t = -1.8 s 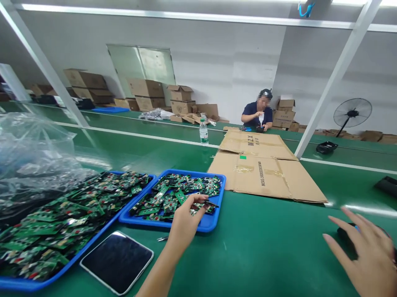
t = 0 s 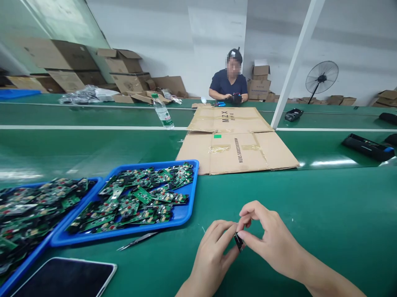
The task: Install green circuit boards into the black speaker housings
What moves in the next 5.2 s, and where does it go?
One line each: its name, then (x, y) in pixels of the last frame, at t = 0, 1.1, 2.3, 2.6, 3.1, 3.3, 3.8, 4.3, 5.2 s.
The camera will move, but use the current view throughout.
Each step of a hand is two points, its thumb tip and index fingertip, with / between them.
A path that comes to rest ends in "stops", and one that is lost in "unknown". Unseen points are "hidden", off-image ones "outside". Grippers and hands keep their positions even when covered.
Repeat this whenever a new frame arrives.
black speaker housing: (234, 100) (234, 100) (246, 132) (248, 137) (252, 164) (255, 191) (247, 216) (252, 209) (252, 209)
green circuit board: (238, 240) (234, 248) (222, 225) (213, 222) (212, 225) (213, 222) (211, 224) (220, 221) (226, 228)
left hand: (239, 241)/(246, 226) (246, 253)/(246, 241) (215, 218)/(229, 210) (210, 211)/(224, 210) (210, 209)/(222, 218) (207, 208)/(223, 209) (214, 212)/(213, 216) (226, 217)/(227, 210) (231, 231)/(231, 218)
right hand: (243, 230)/(239, 221) (243, 237)/(236, 242) (245, 147)/(245, 144) (247, 150)/(247, 146) (267, 182)/(257, 183) (265, 216)/(250, 217) (246, 209)/(240, 192) (233, 219)/(234, 229) (237, 218)/(236, 230)

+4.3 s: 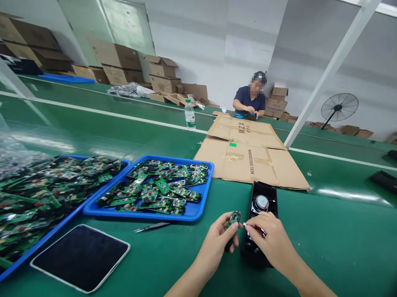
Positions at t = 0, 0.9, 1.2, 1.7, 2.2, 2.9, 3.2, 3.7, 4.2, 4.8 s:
black speaker housing: (262, 221) (262, 221) (262, 221) (262, 221) (264, 223) (255, 226) stops
green circuit board: (233, 224) (241, 232) (242, 232) (242, 232) (240, 229) (245, 250) (232, 224) (236, 227) (238, 232) (239, 233)
left hand: (240, 222)/(240, 216) (246, 235)/(245, 224) (249, 244)/(241, 229) (246, 244)/(245, 224) (246, 237)/(242, 219) (247, 262)/(243, 240) (239, 226)/(229, 219) (243, 231)/(237, 219) (242, 239)/(240, 221) (243, 238)/(239, 216)
right hand: (247, 225)/(245, 235) (252, 224)/(249, 237) (249, 231)/(252, 247) (247, 223)/(254, 240) (253, 224)/(247, 223) (239, 241)/(246, 250) (270, 219)/(261, 223) (261, 227)/(257, 234) (252, 231)/(248, 235) (251, 228)/(254, 241)

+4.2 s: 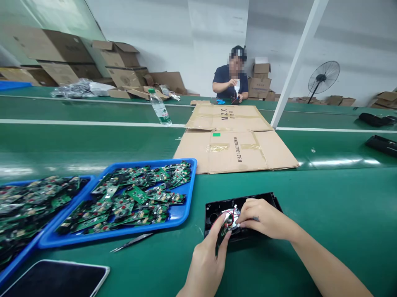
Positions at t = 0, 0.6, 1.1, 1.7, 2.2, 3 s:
left hand: (230, 235)/(226, 216) (230, 234)/(225, 211) (228, 235)/(233, 218) (229, 231)/(224, 222) (231, 229)/(223, 224) (232, 232)/(226, 226)
right hand: (239, 225)/(235, 230) (237, 222)/(242, 234) (230, 234)/(237, 229) (237, 208)/(229, 207) (245, 211)/(246, 205) (236, 222)/(240, 230)

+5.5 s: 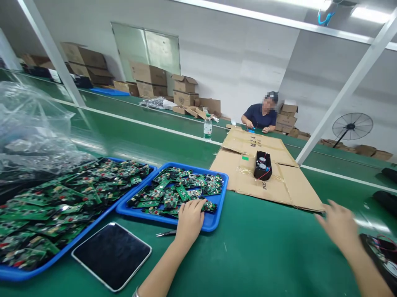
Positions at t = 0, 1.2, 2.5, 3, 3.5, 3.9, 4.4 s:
black speaker housing: (263, 166) (280, 257) (276, 248) stops
green circuit board: (206, 206) (213, 218) (223, 216) (228, 220) (233, 227) (233, 226) (233, 223)
left hand: (200, 210)/(207, 201) (213, 208)/(213, 204) (221, 212)/(220, 206) (231, 227)/(227, 217) (235, 235)/(237, 226) (233, 234)/(236, 225) (229, 234)/(229, 229)
right hand: (305, 209)/(305, 205) (239, 254)/(235, 255) (249, 214)/(248, 221) (241, 227)/(241, 241) (245, 226)/(243, 243) (242, 224)/(243, 241) (241, 225)/(238, 232)

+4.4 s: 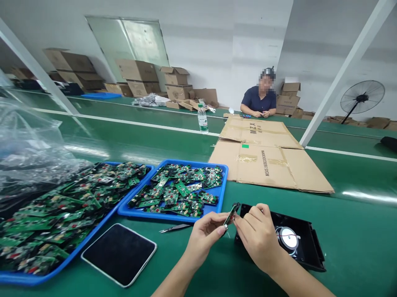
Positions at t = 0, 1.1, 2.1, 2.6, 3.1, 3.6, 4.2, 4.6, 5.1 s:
green circuit board: (230, 216) (268, 232) (264, 224) (264, 221) (264, 226) (261, 223) (261, 216) (264, 218) (265, 225)
left hand: (226, 228)/(226, 223) (272, 239)/(273, 232) (264, 224)/(269, 221) (265, 224)/(271, 222) (265, 226)/(273, 227) (265, 221)/(267, 218) (264, 219)/(264, 212) (267, 222)/(269, 217) (266, 226)/(275, 222)
right hand: (238, 218)/(236, 225) (283, 229)/(281, 232) (272, 230)/(274, 239) (269, 229)/(269, 233) (269, 233)/(267, 233) (266, 229)/(265, 228) (272, 227)/(271, 230) (270, 226)/(269, 234) (270, 229)/(266, 222)

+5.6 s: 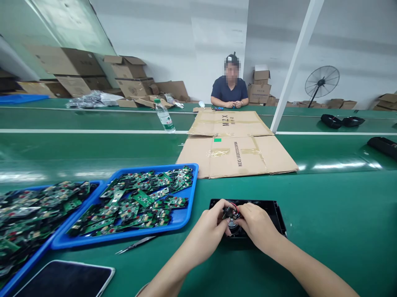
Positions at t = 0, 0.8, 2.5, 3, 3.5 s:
black speaker housing: (247, 219) (248, 221) (288, 209) (320, 193) (320, 193)
green circuit board: (230, 214) (221, 221) hidden hidden hidden
left hand: (228, 219)/(236, 213) (231, 223)/(223, 220) (182, 196)/(184, 200) (171, 197)/(166, 185) (183, 197)/(180, 188)
right hand: (238, 220)/(235, 220) (260, 215)/(255, 206) (302, 220)/(282, 190) unknown

